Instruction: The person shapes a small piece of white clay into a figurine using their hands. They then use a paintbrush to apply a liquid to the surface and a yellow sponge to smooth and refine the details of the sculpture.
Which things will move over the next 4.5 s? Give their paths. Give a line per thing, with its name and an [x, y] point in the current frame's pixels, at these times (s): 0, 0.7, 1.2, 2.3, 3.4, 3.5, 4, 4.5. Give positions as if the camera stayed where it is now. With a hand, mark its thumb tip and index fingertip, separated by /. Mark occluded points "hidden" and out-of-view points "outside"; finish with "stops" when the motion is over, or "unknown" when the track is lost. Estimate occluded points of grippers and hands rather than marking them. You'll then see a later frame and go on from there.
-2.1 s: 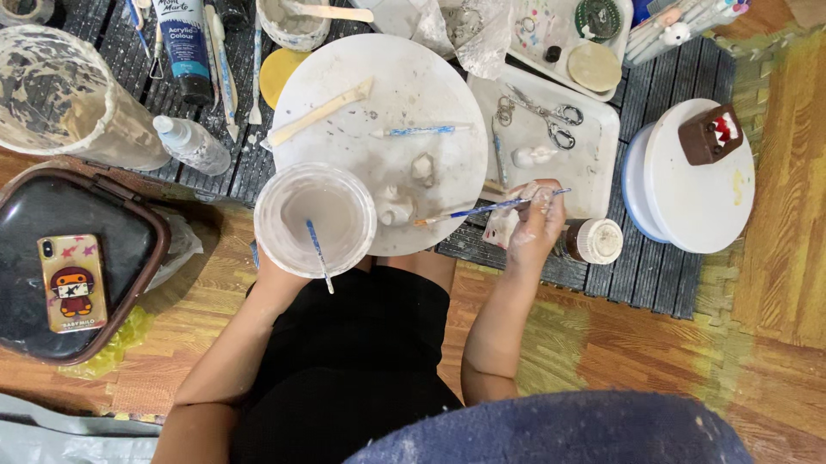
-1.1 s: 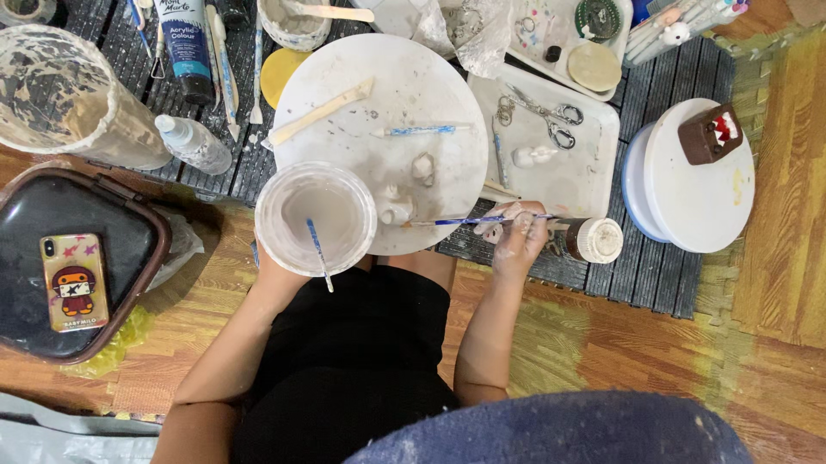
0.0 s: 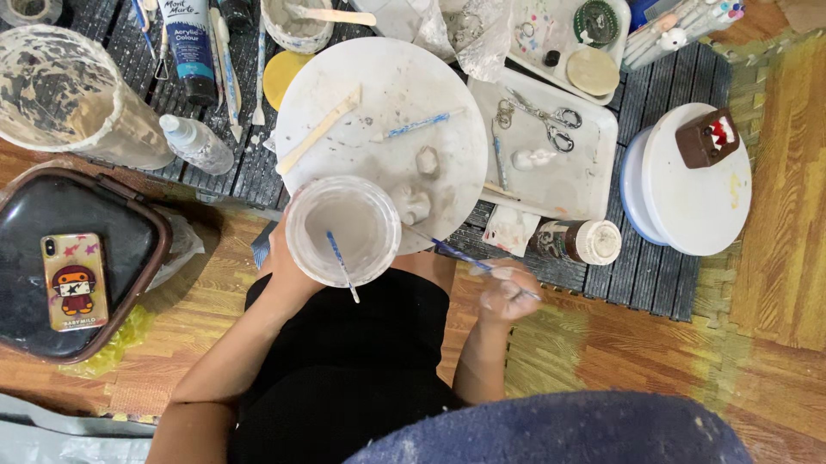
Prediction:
blue paintbrush with orange bristles: [470, 260] [508, 259] [511, 246] [513, 176] [477, 178] [488, 167] [500, 157] [488, 156]
clear plastic water cup: [342, 232] [357, 230] [339, 213] [350, 168] stops
thin blue and white brush: [342, 266] [349, 265] [346, 246] [357, 201] stops
left hand: [356, 246]/[319, 187] [361, 263]/[335, 203] [354, 241]/[318, 179] [367, 198]/[339, 148] [375, 201]/[330, 143] stops
right hand: [508, 284]/[499, 273] [545, 272]/[540, 267] [564, 268]/[551, 261] [565, 172]/[562, 168] [521, 156]/[507, 162] [536, 143]/[521, 149] [543, 139]/[530, 142] [528, 144]/[511, 141]

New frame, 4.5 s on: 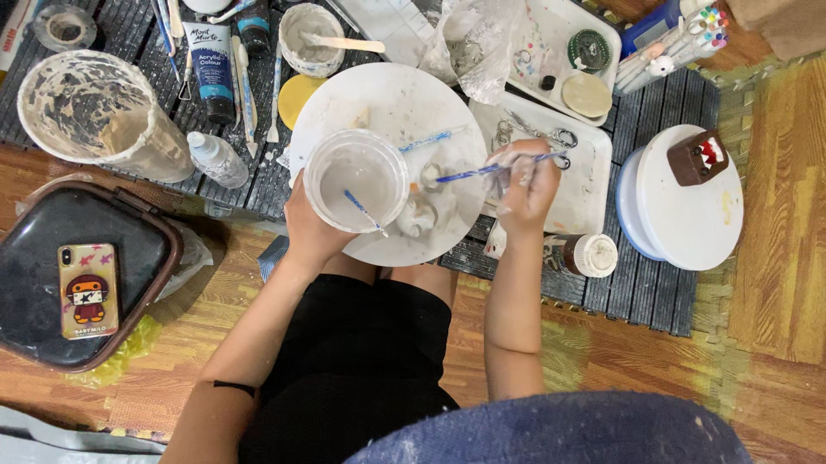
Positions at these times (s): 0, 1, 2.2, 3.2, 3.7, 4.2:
blue paintbrush with orange bristles: [488, 170] [478, 224] [490, 188] [450, 218] [447, 200] [460, 201]
clear plastic water cup: [356, 182] [352, 179] [354, 135] [365, 90] stops
thin blue and white brush: [365, 213] [361, 211] [349, 171] [343, 114] stops
white clay figurine: [416, 217] [416, 217] [416, 217] [354, 197] stops
left hand: [380, 215]/[339, 160] [378, 211]/[335, 157] [355, 195]/[307, 124] [367, 221]/[327, 162] stops
right hand: [525, 158]/[509, 156] [504, 236]/[493, 221] [535, 172]/[519, 175] [487, 213]/[481, 215] [484, 192]/[478, 196] [497, 194]/[489, 201]

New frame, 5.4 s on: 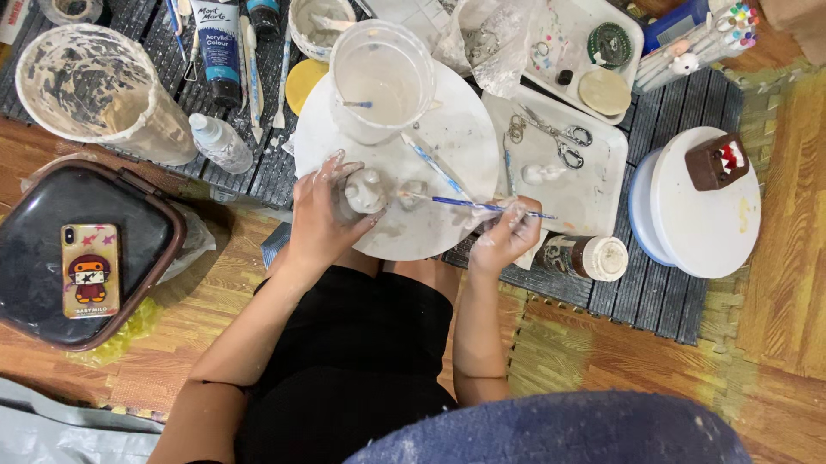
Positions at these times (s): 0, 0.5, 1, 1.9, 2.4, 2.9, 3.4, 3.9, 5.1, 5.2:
blue paintbrush with orange bristles: [475, 205] [486, 208] [475, 228] [426, 67] [499, 194] [462, 212] [491, 191] [497, 190] [415, 98] [397, 92]
white clay figurine: [365, 192] [363, 190] [365, 205] [348, 189] [370, 180] [375, 187] [378, 190] stops
left hand: [380, 213]/[339, 153] [377, 213]/[340, 140] [373, 239]/[354, 144] [330, 200]/[364, 166] [337, 176]/[391, 171] [350, 192]/[397, 177] [353, 200]/[398, 179] [372, 208]/[398, 180] [359, 206]/[390, 176] [351, 202]/[395, 181]
right hand: [515, 202]/[506, 208] [531, 206]/[519, 210] [518, 217]/[506, 215] [421, 67]/[437, 55] [552, 172]/[530, 179] [509, 202]/[496, 202] [531, 190]/[517, 194] [540, 175]/[529, 177] [436, 81]/[441, 70] [399, 76]/[411, 72]

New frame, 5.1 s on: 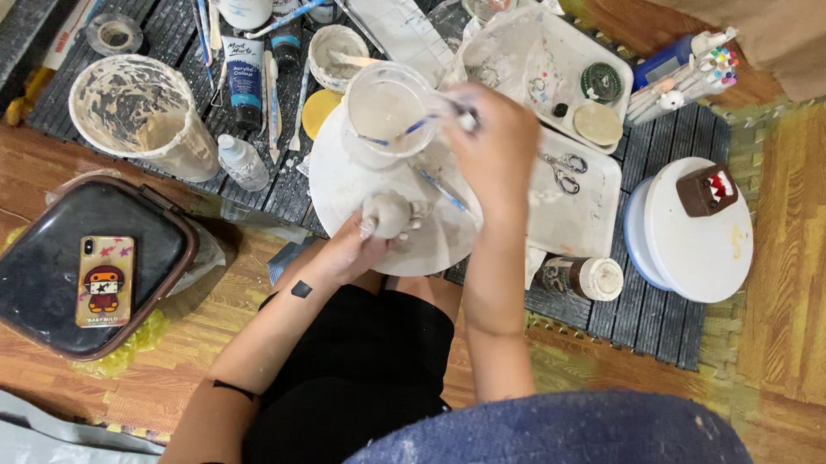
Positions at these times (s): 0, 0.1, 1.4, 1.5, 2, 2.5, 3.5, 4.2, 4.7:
blue paintbrush with orange bristles: [423, 124] [406, 118] [469, 221] [465, 212] [456, 226] [497, 214] [465, 258] [479, 230] [482, 223]
white clay figurine: [387, 214] [384, 212] [375, 207] [374, 205] [374, 203] [374, 211] [375, 207] [380, 213] [385, 217]
left hand: [368, 222]/[396, 196] [360, 218]/[401, 200] [343, 199]/[395, 195] [343, 200]/[396, 197] [343, 201]/[397, 194] [339, 200]/[399, 200] [382, 238]/[367, 191] [377, 246]/[369, 187] [369, 245]/[357, 199]
right hand: [443, 109]/[447, 99] [409, 104]/[420, 101] [512, 203]/[497, 206] [503, 200]/[493, 202] [496, 222]/[487, 220] [537, 213]/[526, 213] [513, 270]/[501, 267] [517, 235]/[502, 230] [523, 227]/[505, 223]

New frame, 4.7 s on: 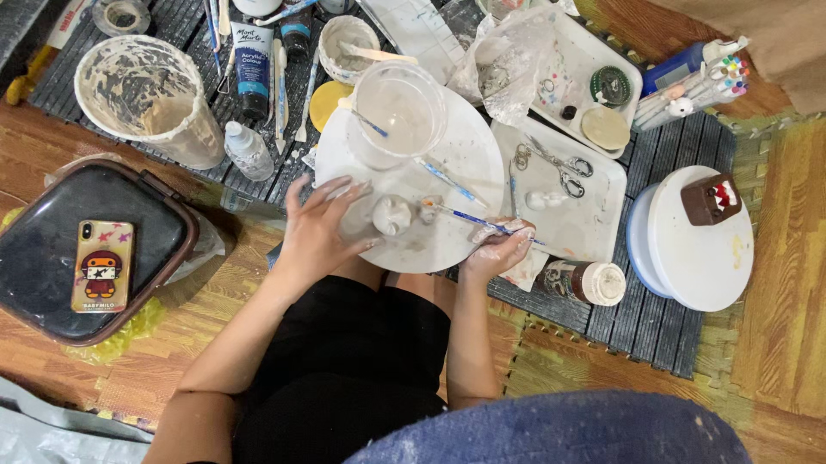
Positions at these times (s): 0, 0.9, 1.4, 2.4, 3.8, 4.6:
left hand: [375, 243]/[365, 197] [410, 245]/[393, 187] [375, 236]/[368, 181] [382, 256]/[376, 192] [404, 258]/[409, 226] [407, 260]/[405, 235]

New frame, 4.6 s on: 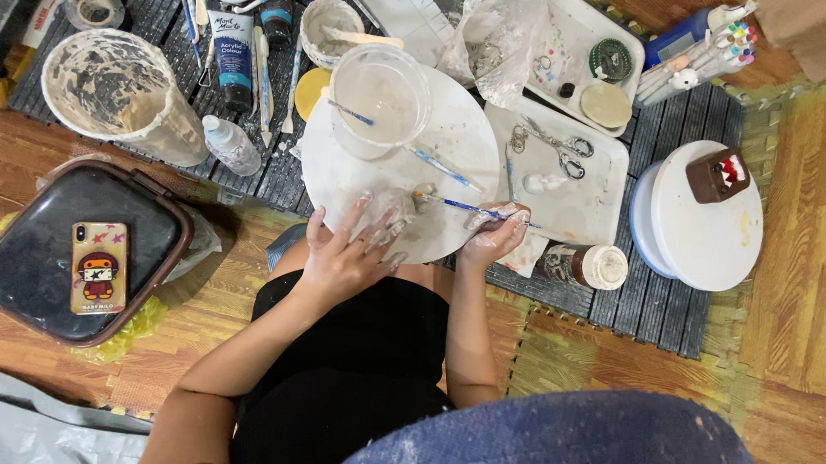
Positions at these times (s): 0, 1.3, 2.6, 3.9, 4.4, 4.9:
left hand: [399, 253]/[396, 227] [398, 250]/[400, 223] [374, 254]/[372, 229] [393, 238]/[387, 182] [393, 240]/[385, 187] [378, 238]/[375, 187]

